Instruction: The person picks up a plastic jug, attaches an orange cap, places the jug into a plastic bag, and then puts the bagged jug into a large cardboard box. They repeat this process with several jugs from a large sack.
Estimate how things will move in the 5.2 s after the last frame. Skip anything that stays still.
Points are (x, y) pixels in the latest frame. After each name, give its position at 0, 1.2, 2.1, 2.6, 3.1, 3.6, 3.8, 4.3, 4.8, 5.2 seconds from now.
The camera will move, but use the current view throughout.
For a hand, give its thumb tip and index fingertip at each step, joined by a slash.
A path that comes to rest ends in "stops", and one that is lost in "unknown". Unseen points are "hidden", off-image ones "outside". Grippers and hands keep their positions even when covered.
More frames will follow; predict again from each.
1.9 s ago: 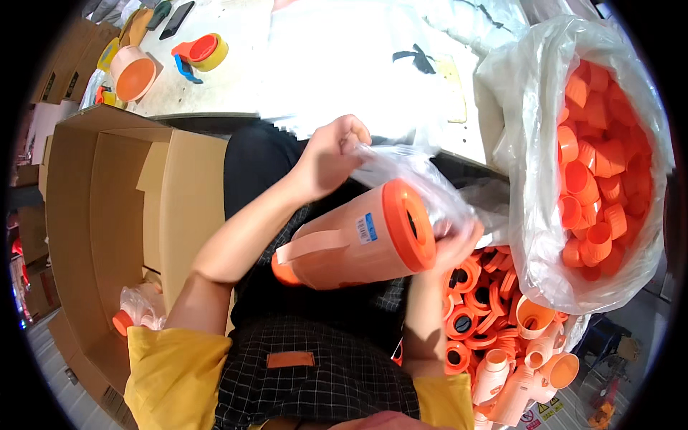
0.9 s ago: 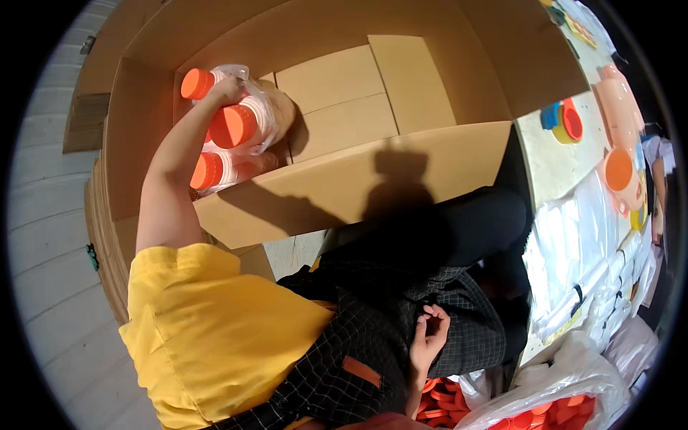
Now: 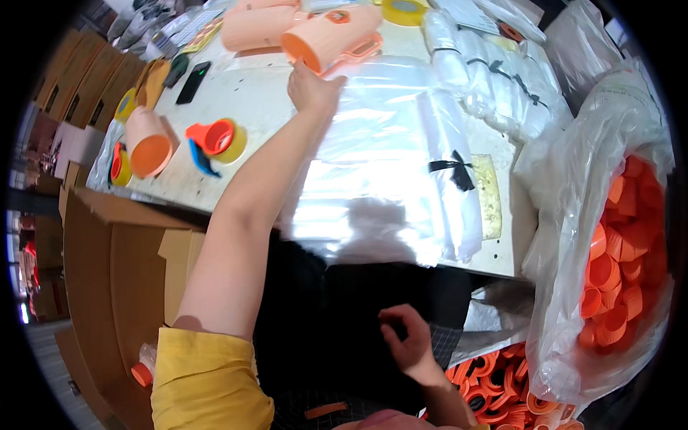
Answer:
peach plastic jug: (331, 35) (377, 357) (380, 357) (380, 369) (367, 386) (368, 384) (362, 383) (372, 372) (369, 366) (369, 366)
orange cup-shaped cap: hidden (456, 318) (319, 366) (321, 375) (318, 380) (316, 374) (315, 372) stops
orange ring base with black centre: hidden hidden (484, 358) (459, 350) (416, 395) (412, 387) (408, 389) (428, 379) (431, 372) (431, 372)
clear plastic bag: hidden hidden hidden hidden hidden hidden hidden (382, 218) (436, 272) (438, 283)
left hand: (331, 76)/(303, 67) (287, 305)/(307, 294) (338, 361)/(343, 335) (336, 365)/(346, 349) (345, 374)/(356, 349) (347, 385)/(356, 367) (352, 393)/(357, 364) (390, 221)/(385, 220) (430, 279)/(433, 290) (393, 312)/(393, 308)
right hand: (378, 330)/(380, 314) (461, 378)/(501, 326) (470, 364)/(492, 356) (446, 360)/(462, 345) (403, 423)/(418, 388) (401, 403)/(417, 373) (407, 392)/(423, 362) (422, 367)/(434, 329) (464, 291)/(463, 288) (491, 307)/(492, 304)

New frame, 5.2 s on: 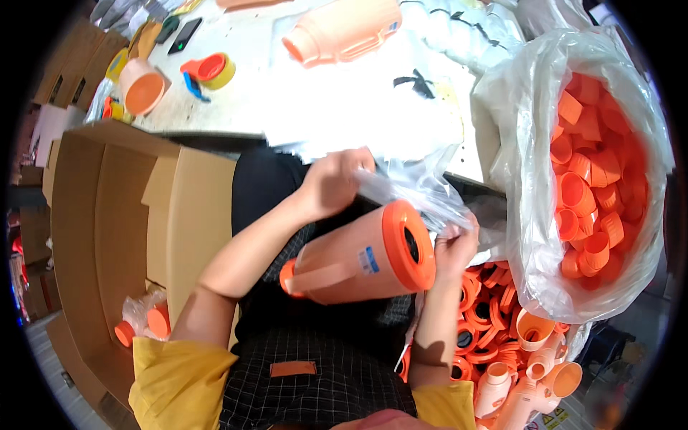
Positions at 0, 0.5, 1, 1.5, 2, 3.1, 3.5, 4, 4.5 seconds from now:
peach plastic jug: (346, 258) (305, 228) (180, 289) (155, 293) stops
orange cup-shaped cap: (289, 277) (210, 298) (172, 307) (153, 297) stops
orange ring base with black centre: (410, 245) (319, 174) hidden hidden hidden hidden hidden hidden hidden
clear plastic bag: (414, 191) (325, 209) (176, 281) (153, 276) stops
peach plastic jug: (344, 29) (344, 29) (344, 29) (342, 49) (313, 210) (316, 229) (321, 227) (350, 246) (336, 267)
orange cup-shaped cap: hidden hidden hidden hidden hidden (392, 292) (309, 305) (298, 290) (278, 291)
orange ring base with black centre: hidden hidden hidden hidden hidden hidden hidden (492, 282) (394, 255)
left hand: (371, 187)/(371, 182) (268, 277)/(249, 248) (156, 286)/(149, 278) (130, 262)/(122, 254) (298, 159)/(300, 157) (243, 181)/(264, 176) (243, 134)/(281, 173) (304, 247)/(308, 216) (309, 252)/(326, 234)
right hand: (467, 220)/(467, 217) (318, 295)/(324, 257) (310, 212)/(314, 187) (359, 47)/(358, 51) (335, 230)/(341, 224) (401, 274)/(431, 242) (399, 289)/(418, 268) (490, 288)/(496, 287) (382, 309)/(391, 257)

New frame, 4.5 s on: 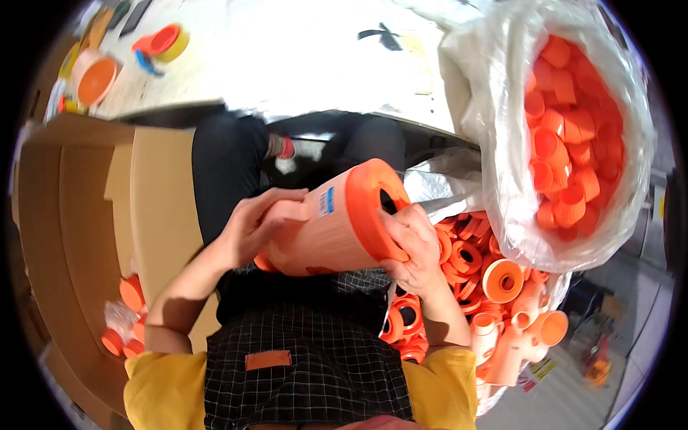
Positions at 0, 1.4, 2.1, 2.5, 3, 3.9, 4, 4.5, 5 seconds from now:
peach plastic jug: (320, 228) (329, 216) (334, 214) (309, 221) (107, 240) hidden hidden hidden (130, 250)
orange cup-shaped cap: (262, 261) (270, 216) (274, 238) (157, 284) (101, 307) hidden hidden hidden (127, 251)
orange ring base with black centre: (380, 210) (395, 215) (397, 200) (362, 202) (110, 189) hidden hidden hidden hidden
clear plastic bag: hidden (319, 81) (383, 146) (359, 191) (127, 219) hidden hidden hidden hidden
peach plastic jug: outside outside outside outside outside outside outside outside (327, 250)
left hand: (288, 216)/(303, 196) (322, 66)/(317, 74) (346, 129)/(349, 130) (274, 222)/(280, 198) (118, 264)/(110, 254) outside outside outside (275, 213)/(287, 181)
right hand: (372, 266)/(375, 212) (372, 163)/(353, 168) (440, 141)/(442, 146) (349, 236)/(357, 215) (268, 256)/(259, 249) (275, 140)/(272, 133) (282, 136)/(279, 127) (303, 109)/(292, 110) (384, 228)/(379, 186)

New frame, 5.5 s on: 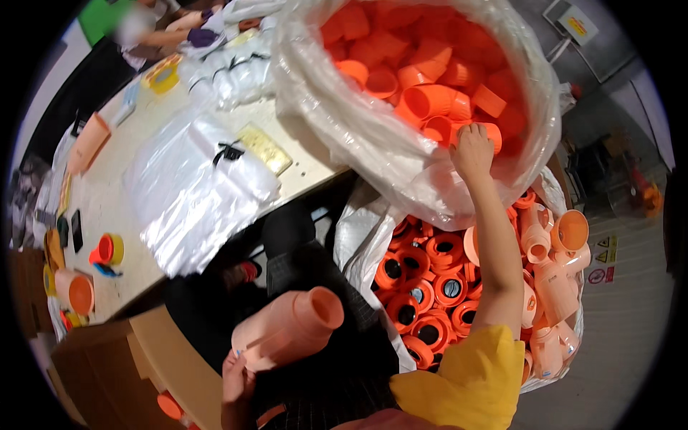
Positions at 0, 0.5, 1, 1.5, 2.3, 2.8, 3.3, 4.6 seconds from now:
peach plastic jug: (285, 328) (263, 282) (216, 303) (308, 315) (292, 322) (297, 317) (303, 308) (139, 358)
orange cup-shaped cap: (484, 138) (372, 213) (307, 299) (297, 324) (281, 367) (267, 348) hidden (136, 355)
orange ring base with black centre: hidden hidden hidden (412, 263) (289, 291) (295, 290) (305, 281) (294, 281)
left hand: (242, 350)/(246, 336) (203, 317)/(212, 302) (154, 335)/(163, 320) (274, 347)/(260, 306) (250, 336)/(250, 314) (287, 352)/(269, 326) (269, 355)/(259, 328) (238, 253)/(237, 251)
right hand: (461, 141)/(463, 134) (386, 208)/(363, 201) (306, 301)/(296, 284) (390, 257)/(389, 248) (312, 327)/(294, 287) (301, 308)/(292, 278) (304, 266)/(295, 251) (351, 216)/(350, 215)

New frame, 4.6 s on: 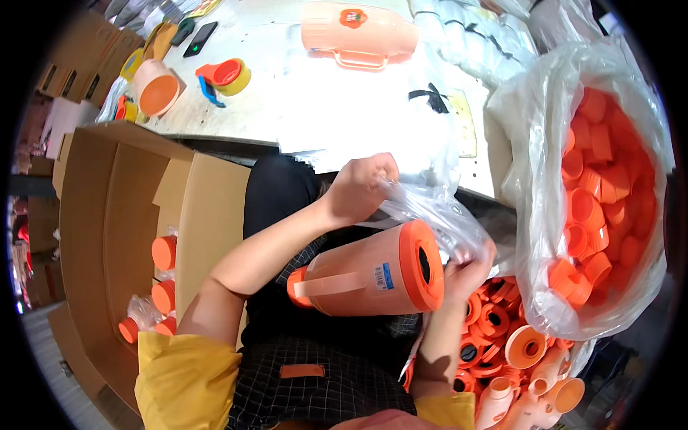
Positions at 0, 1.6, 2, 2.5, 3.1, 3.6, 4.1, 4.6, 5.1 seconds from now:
clear plastic bag: (430, 213) hidden (172, 213) stops
peach plastic jug: (358, 34) (319, 65) (320, 209) (319, 246) (348, 231) (341, 228) (407, 282) (380, 279) (357, 289)
orange cup-shaped cap: hidden hidden hidden (594, 194) (438, 237) (420, 259) (357, 281) (304, 297) (299, 305)
orange ring base with black centre: hidden hidden hidden hidden hidden hidden (475, 305) (443, 274) (416, 275)
left hand: (393, 195)/(394, 194) (171, 164)/(168, 152) (278, 151)/(292, 164) (260, 224)/(265, 220) (272, 199)/(290, 196) (255, 188)/(268, 174) (372, 301)/(395, 250) (332, 265)/(345, 247) (330, 277)/(344, 256)
right hand: (484, 245)/(484, 243) (344, 85)/(357, 82) (321, 246)/(324, 228) (592, 188)/(598, 200) (473, 232)/(478, 196) (431, 295)/(453, 246) (469, 308)/(483, 300) (462, 285)/(466, 274) (422, 315)/(435, 277)

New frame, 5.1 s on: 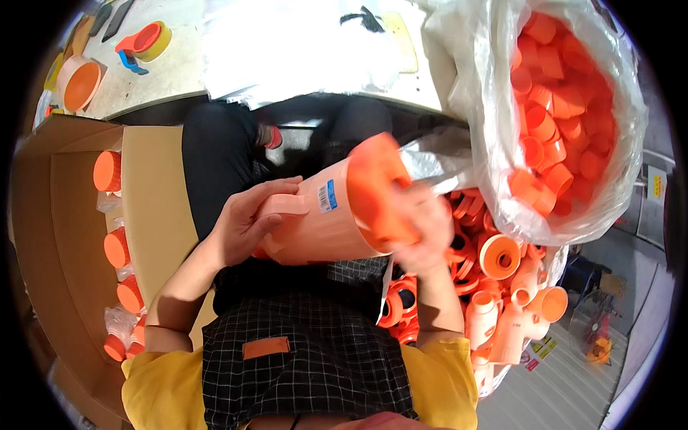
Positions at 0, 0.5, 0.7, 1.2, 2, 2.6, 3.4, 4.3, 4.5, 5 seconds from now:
peach plastic jug: (317, 218) (323, 213) (330, 216) (317, 208) (321, 198) (321, 198) (147, 199) (120, 296) stops
orange cup-shaped cap: (259, 253) (249, 232) (257, 224) (252, 223) (261, 224) (261, 224) (261, 224) (261, 224) (261, 224) (94, 228)
orange ring base with black centre: (378, 191) (383, 183) (393, 199) (386, 199) (385, 181) (385, 181) (79, 131) hidden hidden hidden
clear plastic bag: hidden hidden hidden hidden (291, 64) (363, 122) (153, 163) (130, 292) stops
left hand: (285, 210)/(295, 185) (300, 237)/(302, 202) (301, 243)/(304, 208) (313, 61)/(308, 58) (301, 38)/(306, 45) (326, 92)/(329, 100) (164, 260)/(148, 251) (94, 292)/(86, 293) (105, 228)/(86, 225) (114, 235)/(98, 223)
right hand: (395, 232)/(400, 188) (377, 216)/(382, 180) (467, 163)/(430, 142) (376, 148)/(353, 152) (345, 113)/(341, 108) (422, 115)/(427, 121) (227, 273)/(204, 222) (238, 197)/(226, 179) (252, 195)/(241, 178) (284, 195)/(281, 186)

